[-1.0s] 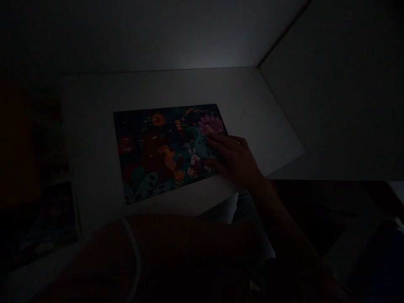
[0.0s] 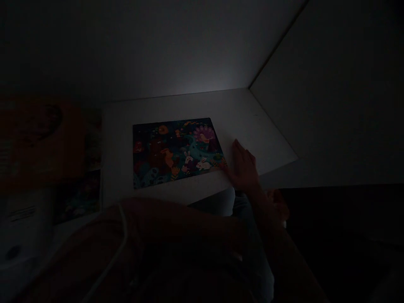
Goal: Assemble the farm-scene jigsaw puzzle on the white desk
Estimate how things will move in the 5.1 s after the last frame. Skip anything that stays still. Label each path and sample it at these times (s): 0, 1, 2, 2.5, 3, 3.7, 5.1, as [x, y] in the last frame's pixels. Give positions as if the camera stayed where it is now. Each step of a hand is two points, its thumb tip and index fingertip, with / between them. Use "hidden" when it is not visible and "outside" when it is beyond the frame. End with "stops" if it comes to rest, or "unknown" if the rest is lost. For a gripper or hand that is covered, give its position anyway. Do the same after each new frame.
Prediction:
assembled colorful animal puzzle: [177, 150] [180, 144] [221, 108] [227, 106] [228, 111] stops
left hand: [240, 258]/[236, 248] [194, 160]/[186, 143] [239, 115]/[227, 102] [214, 123]/[204, 110] [185, 180]/[173, 160] [194, 184]/[175, 161] unknown
right hand: [220, 164]/[231, 141] [244, 216]/[239, 212] [243, 209]/[240, 208] [240, 205]/[237, 206] [225, 208]/[221, 207] [206, 206]/[203, 205] [203, 152]/[211, 138]

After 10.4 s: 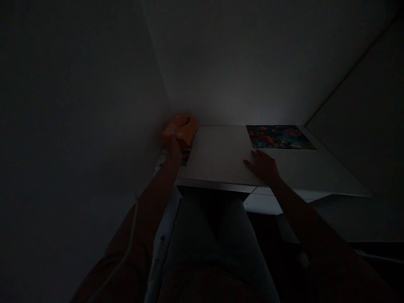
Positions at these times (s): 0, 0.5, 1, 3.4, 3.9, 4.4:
orange puzzle box: hidden [211, 146] [217, 150] stops
right hand: [246, 160]/[252, 152] [246, 159]/[252, 152] [245, 159]/[251, 152] [270, 156]/[265, 154] unknown

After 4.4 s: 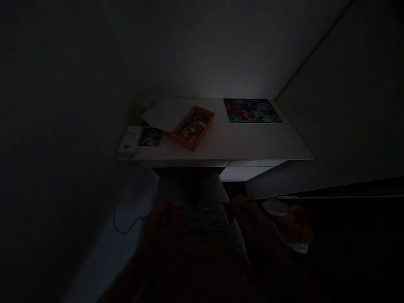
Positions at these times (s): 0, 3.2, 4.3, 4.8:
orange puzzle box: [192, 128] [189, 90] [178, 91] [161, 124]
pile of loose jigsaw pieces: [193, 128] [197, 115] [196, 122] [196, 122]
left hand: [177, 211]/[178, 205] [190, 115]/[183, 112] [161, 103]/[159, 107] [140, 137]/[144, 142]
right hand: [225, 209]/[227, 214] [205, 204]/[203, 205] stops

